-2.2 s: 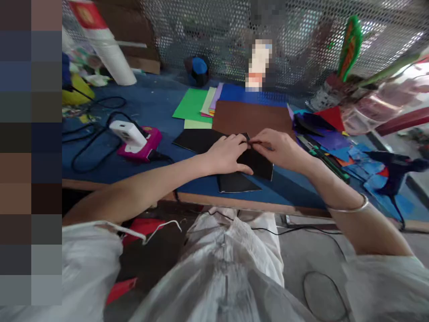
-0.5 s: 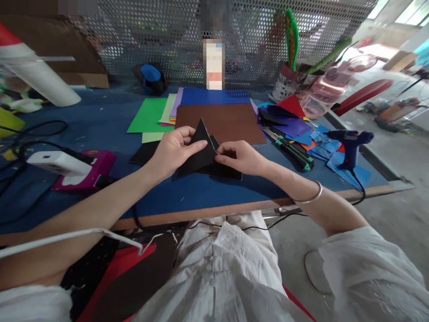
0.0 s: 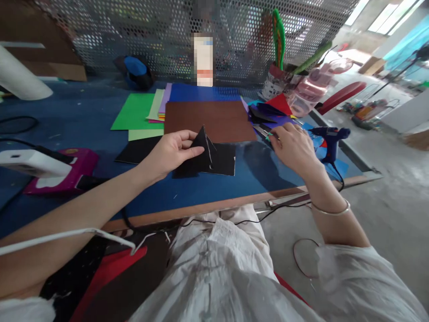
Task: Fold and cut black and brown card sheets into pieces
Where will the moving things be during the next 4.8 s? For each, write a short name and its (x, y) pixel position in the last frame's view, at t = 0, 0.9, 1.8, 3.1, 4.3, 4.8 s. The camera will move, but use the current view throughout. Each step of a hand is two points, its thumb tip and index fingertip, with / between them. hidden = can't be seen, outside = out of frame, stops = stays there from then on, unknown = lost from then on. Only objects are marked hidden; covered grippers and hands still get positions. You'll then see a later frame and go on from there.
folded black card square: (198, 157) (217, 176) (215, 176) (220, 173) (222, 174) (224, 183)
green and black utility knife: (276, 143) (287, 211) (245, 242) (246, 240) (256, 235) (244, 243)
left hand: (210, 152)/(205, 143) (222, 176)/(225, 167) (213, 186)/(215, 168) (220, 177)/(224, 155) (215, 167)/(215, 160) (210, 206)/(218, 206)
right hand: (270, 137)/(268, 137) (291, 204)/(271, 207) (244, 234)/(243, 250) (246, 233)/(243, 247) (256, 227)/(249, 241) (244, 235)/(239, 251)

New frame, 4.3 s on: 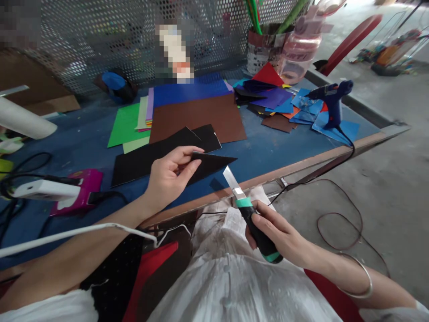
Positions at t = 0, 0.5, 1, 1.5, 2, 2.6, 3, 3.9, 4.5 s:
folded black card square: (206, 166) (213, 175) (211, 177) (212, 176) (212, 176) (212, 176) (212, 177) (211, 176) (212, 172)
green and black utility knife: (253, 220) (243, 228) (233, 225) (232, 221) (232, 220) (233, 220) (233, 223) (242, 216) (271, 112)
left hand: (201, 161)/(202, 153) (206, 199)/(214, 198) (198, 204)/(211, 192) (198, 203)/(208, 194) (197, 203)/(208, 192) (198, 204)/(211, 192) (198, 204)/(213, 191) (200, 200)/(214, 188) (216, 188)/(210, 171)
right hand: (252, 212)/(250, 226) (239, 222)/(240, 236) (231, 220)/(234, 235) (231, 221)/(237, 232) (231, 223)/(236, 227) (232, 224)/(238, 228) (231, 228)/(237, 233) (241, 217)/(244, 230) (271, 117)/(268, 119)

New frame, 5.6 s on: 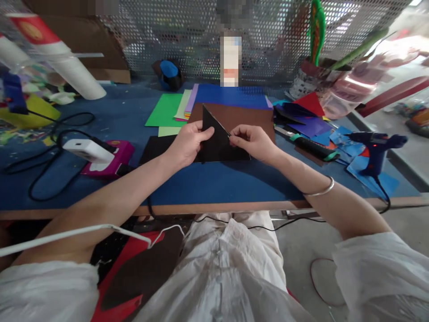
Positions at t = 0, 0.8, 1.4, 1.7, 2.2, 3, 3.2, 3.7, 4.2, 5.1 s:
left hand: (219, 130)/(217, 129) (228, 140)/(221, 131) (224, 136)/(217, 129) (224, 136)/(218, 130) (212, 114)/(209, 118) (216, 110)/(205, 125) (216, 109)/(202, 127) (219, 119)/(212, 125) (215, 122)/(213, 125) (213, 133)/(213, 127)
right hand: (227, 140)/(230, 142) (233, 132)/(232, 138) (235, 127)/(232, 135) (234, 124)/(234, 137) (232, 130)/(232, 136) (238, 129)/(236, 136) (237, 129)/(237, 136) (236, 131)/(235, 138) (235, 134)/(231, 139) (238, 116)/(244, 132)

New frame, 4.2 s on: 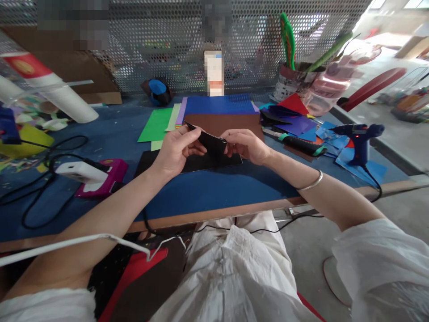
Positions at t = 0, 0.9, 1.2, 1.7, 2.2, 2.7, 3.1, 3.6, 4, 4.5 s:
folded black card square: (211, 145) (210, 145) (210, 146) (205, 147) (203, 133) (194, 124) (201, 121) (189, 120) stops
green and black utility knife: (297, 143) (297, 143) (297, 143) (297, 143) (297, 143) (297, 143) (297, 143) (297, 143) (288, 143) (232, 151)
left hand: (203, 131)/(202, 134) (202, 142)/(202, 136) (205, 142)/(203, 139) (206, 133)/(202, 135) (196, 124)/(194, 123) (210, 137)/(207, 137) (208, 136)/(202, 137) (204, 137)/(201, 136) (199, 134)/(199, 133) (203, 138)/(201, 136)
right hand: (222, 140)/(220, 145) (225, 124)/(233, 137) (225, 123)/(234, 137) (221, 137)/(223, 140) (222, 126)/(230, 134) (215, 137)/(225, 142) (217, 134)/(227, 139) (247, 129)/(253, 133) (266, 133)/(270, 134) (224, 154)/(223, 147)

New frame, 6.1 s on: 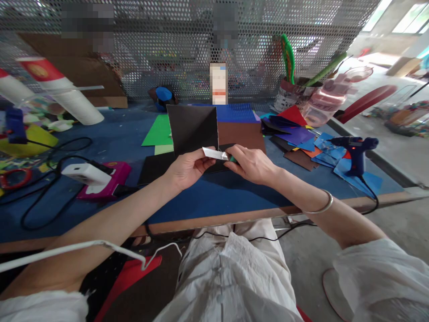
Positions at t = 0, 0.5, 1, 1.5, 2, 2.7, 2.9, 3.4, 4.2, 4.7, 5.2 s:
folded black card square: (194, 130) (193, 130) (191, 129) (192, 130) (189, 129) (199, 136) (199, 135) (203, 137) (240, 181) stops
green and black utility knife: (235, 160) (235, 159) (235, 159) (234, 159) (240, 148) (244, 159) (247, 158) (251, 159) (308, 232) (317, 271) (300, 266)
left hand: (211, 149)/(207, 148) (210, 149)/(207, 147) (211, 150)/(208, 148) (213, 149)/(208, 148) (214, 146)/(210, 148) (222, 154)/(218, 157) (221, 155)/(218, 157) (226, 156)/(223, 161) (243, 217)/(249, 209) (258, 210)/(264, 203) (245, 212)/(263, 199)
right hand: (224, 163)/(225, 156) (223, 162)/(225, 154) (223, 161)/(226, 153) (224, 163)/(226, 156) (229, 151)/(234, 150) (221, 155)/(226, 153) (220, 154)/(226, 153) (221, 157)/(230, 156) (289, 205)/(282, 226) (296, 240)/(293, 259) (278, 245)/(291, 259)

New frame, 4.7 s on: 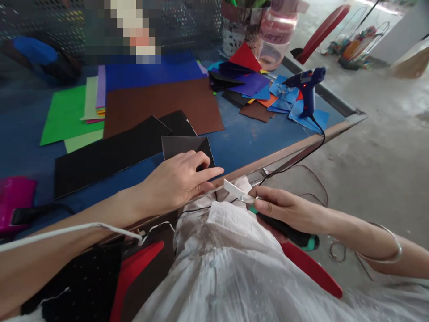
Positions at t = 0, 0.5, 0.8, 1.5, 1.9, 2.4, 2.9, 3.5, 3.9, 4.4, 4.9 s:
green and black utility knife: (271, 217) (259, 217) (256, 217) (245, 212) (243, 209) (242, 208) (241, 207) (241, 206) stops
left hand: (213, 182)/(223, 172) (201, 188)/(219, 169) (204, 196)/(220, 166) (206, 202)/(220, 168) (205, 202)/(219, 164) (203, 195)/(216, 174) (201, 196)/(217, 174) (203, 200)/(219, 173) (204, 202)/(219, 173) (204, 204)/(220, 170) (204, 204)/(217, 168)
right hand: (249, 200)/(253, 214) (238, 207)/(250, 216) (237, 208)/(241, 215) (226, 195)/(232, 206) (224, 195)/(231, 204) (222, 196)/(232, 209) (223, 196)/(233, 208) (223, 192)/(232, 206) (223, 191)/(232, 207) (223, 192)/(234, 206) (224, 192)/(236, 206)

